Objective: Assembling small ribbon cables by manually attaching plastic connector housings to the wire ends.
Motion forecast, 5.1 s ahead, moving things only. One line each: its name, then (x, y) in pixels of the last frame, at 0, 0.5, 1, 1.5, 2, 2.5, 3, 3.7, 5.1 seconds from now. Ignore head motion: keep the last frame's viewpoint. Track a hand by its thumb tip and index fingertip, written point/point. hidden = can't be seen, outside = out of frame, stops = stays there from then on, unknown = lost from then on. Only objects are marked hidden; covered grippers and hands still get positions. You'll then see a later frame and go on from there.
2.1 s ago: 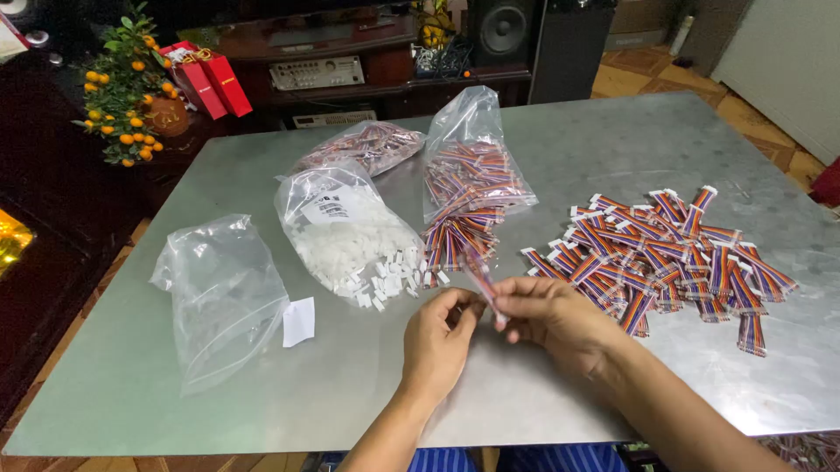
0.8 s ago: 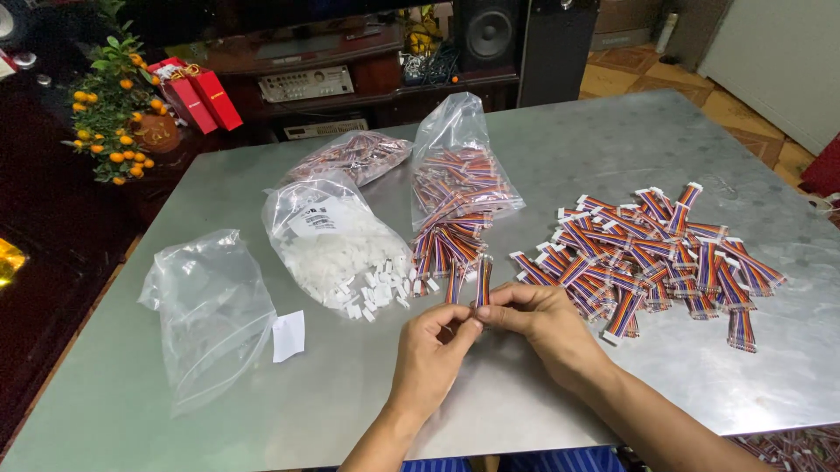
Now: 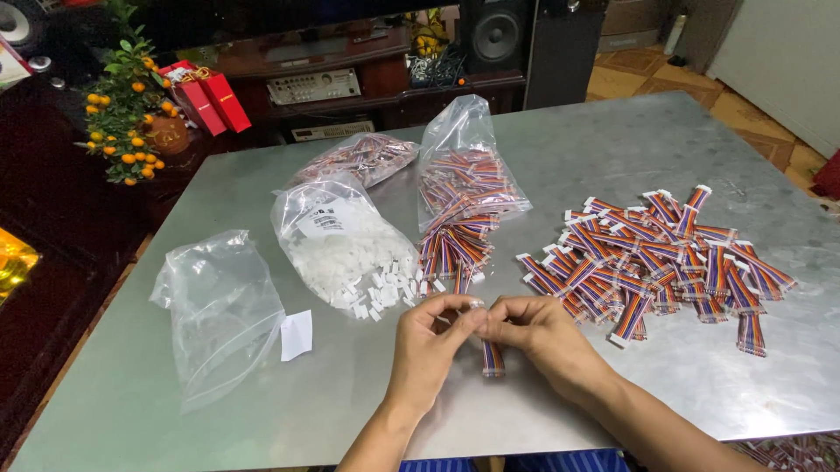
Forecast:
multicolored ribbon cable: (490, 341) (490, 329) (501, 312) (501, 312) (501, 313) (503, 309) (500, 316) stops
white plastic connector housing: hidden hidden hidden hidden (412, 312) (459, 296) (470, 302) (479, 310) (476, 313)
left hand: (483, 312)/(482, 309) (478, 313)/(478, 317) (401, 316)/(413, 299) (430, 325)/(424, 314) (432, 315)/(407, 315) (458, 302)/(459, 292) (462, 303)/(469, 293) (471, 307)/(475, 298) (475, 313)/(477, 303)
right hand: (473, 326)/(490, 342) (476, 323)/(488, 341) (490, 307)/(495, 319) (490, 308)/(490, 315) (488, 309)/(490, 316) (492, 304)/(492, 316) (489, 310)/(486, 324) (493, 314)/(495, 328) (488, 324)/(499, 333)

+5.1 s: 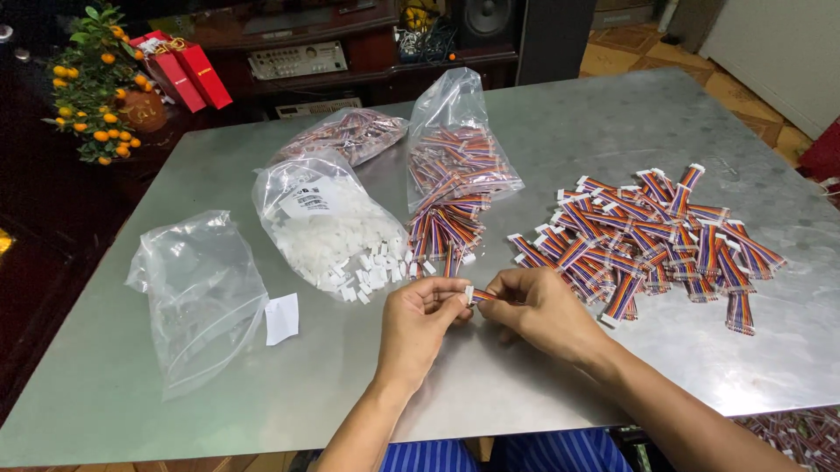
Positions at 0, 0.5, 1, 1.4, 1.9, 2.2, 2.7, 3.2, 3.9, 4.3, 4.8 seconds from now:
multicolored ribbon cable: (493, 300) (490, 301) (490, 306) (487, 302) (485, 303) (485, 304) (487, 304) (505, 303) (557, 253) (566, 257) (566, 257)
multicolored ribbon cable: (453, 262) (453, 262) (453, 262) (453, 262) (453, 262) (453, 262) (453, 262) (449, 266) (463, 269) (487, 277) (500, 307)
white plastic connector housing: (469, 295) (465, 289) (470, 294) (467, 289) (462, 287) (467, 290) (469, 289) (483, 271) (533, 248) (532, 255) (532, 255)
left hand: (467, 295)/(470, 285) (462, 284)/(470, 298) (469, 290)/(470, 311) (463, 284)/(467, 307) (456, 280)/(457, 306) (461, 283)/(459, 309) (462, 283)/(461, 307) (441, 299)/(445, 299) (462, 290)/(442, 273) (479, 302)/(458, 283) (489, 316)/(479, 288)
right hand: (481, 306)/(492, 315) (473, 300)/(481, 312) (477, 294)/(479, 307) (474, 297)/(477, 310) (471, 299)/(474, 312) (469, 297)/(477, 315) (474, 294)/(481, 308) (488, 281)/(495, 297) (520, 258)/(526, 236) (478, 301)/(480, 302) (488, 288)/(499, 296)

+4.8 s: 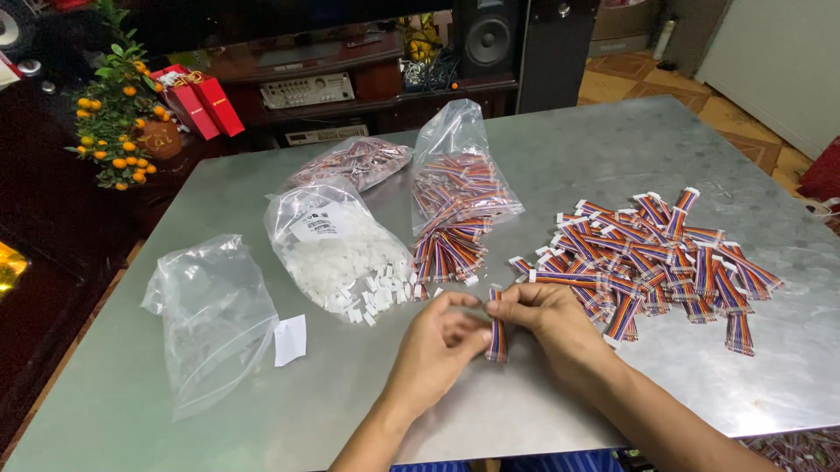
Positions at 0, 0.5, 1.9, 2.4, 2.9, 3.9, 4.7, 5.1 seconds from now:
multicolored ribbon cable: (496, 325) (489, 344) (498, 312) (495, 311) (495, 314) stops
white plastic connector housing: hidden hidden (444, 311) (460, 299) (468, 303) (477, 313) stops
left hand: (490, 335)/(480, 308) (476, 312)/(475, 315) (447, 314)/(442, 312) (455, 299)/(464, 294) (460, 303)/(467, 294) (469, 319)/(476, 305) (463, 316)/(469, 306) (470, 314)/(474, 304)
right hand: (489, 307)/(499, 315) (464, 322)/(485, 341) (483, 304)/(494, 317) (485, 308)/(487, 318) (484, 312)/(483, 323) (491, 321)/(491, 331) (482, 319)/(477, 325) (480, 313)/(489, 328)

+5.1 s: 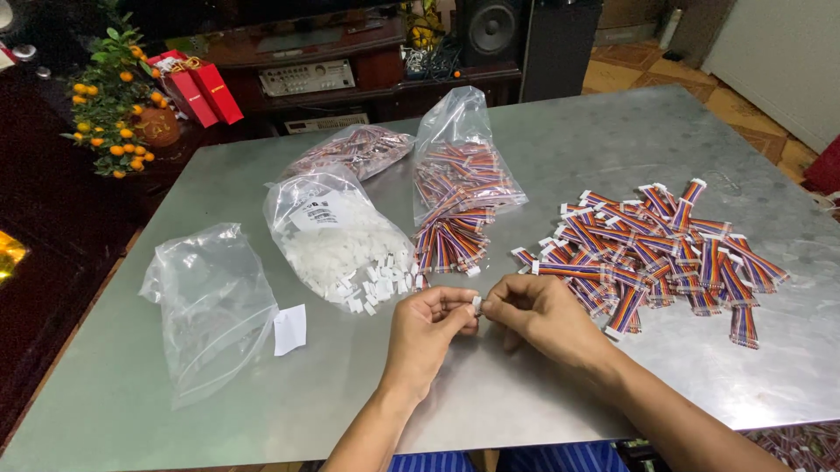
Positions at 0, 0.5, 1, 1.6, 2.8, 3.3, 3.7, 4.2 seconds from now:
multicolored ribbon cable: (499, 312) (498, 310) (491, 314) (490, 318) (490, 321) (499, 323) (494, 329) hidden
left hand: (472, 306)/(476, 296) (471, 305)/(475, 296) (466, 296)/(474, 313) (471, 297)/(472, 321) (465, 294)/(457, 323) (456, 290)/(472, 290) (468, 308)/(477, 288) (443, 295)/(447, 275)
right hand: (483, 305)/(492, 320) (483, 311)/(493, 322) (479, 303)/(481, 317) (479, 302)/(478, 317) (473, 310)/(483, 330) (480, 305)/(487, 318) (482, 307)/(485, 314) (506, 258)/(504, 250)

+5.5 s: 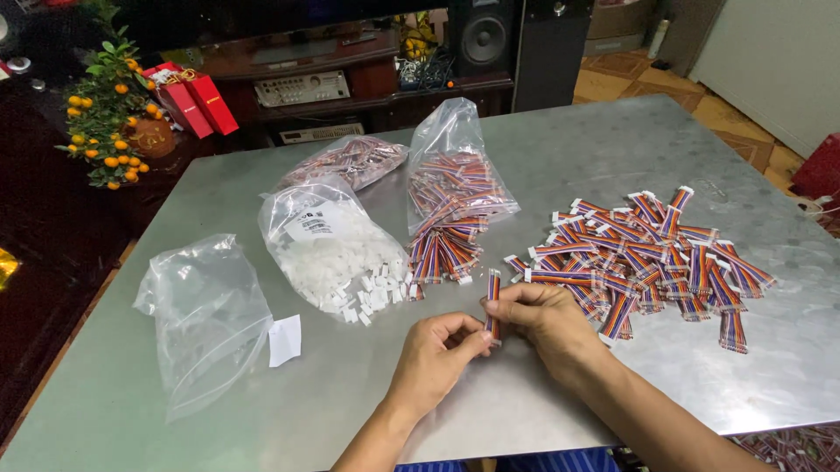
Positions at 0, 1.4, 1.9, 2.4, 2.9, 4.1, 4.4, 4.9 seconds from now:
white plastic connector housing: hidden hidden (427, 306) (438, 300) (453, 299) (470, 311) stops
left hand: (490, 334)/(493, 344) (437, 304)/(421, 289) (444, 315)/(418, 306) (434, 304)/(428, 308) (452, 304)/(455, 296) (464, 306)/(473, 297) (467, 319)/(478, 301) (464, 324)/(469, 307)

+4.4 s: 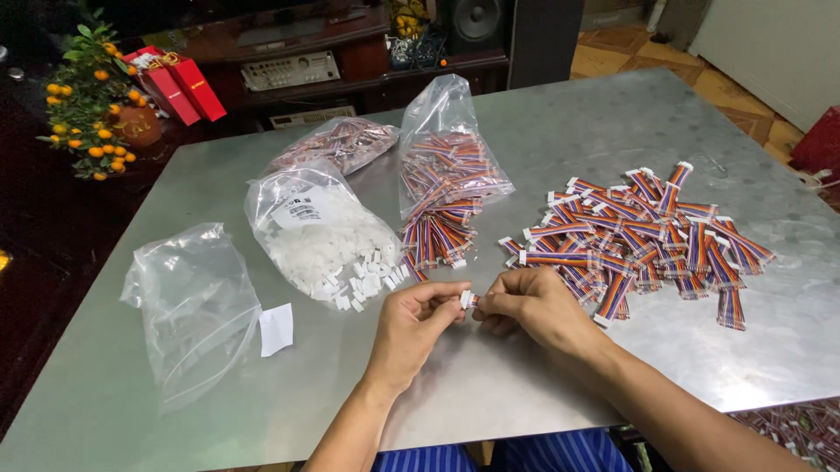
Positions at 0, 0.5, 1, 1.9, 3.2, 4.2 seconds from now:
left hand: (459, 303)/(470, 285) (456, 308)/(461, 291) (463, 308)/(468, 290) (457, 289)/(466, 303) (455, 286)/(448, 316) (426, 278)/(424, 273)
right hand: (481, 302)/(484, 315) (477, 303)/(473, 306) (472, 302)/(476, 311) (470, 296)/(471, 311) (460, 301)/(475, 318) (451, 232)/(456, 235)

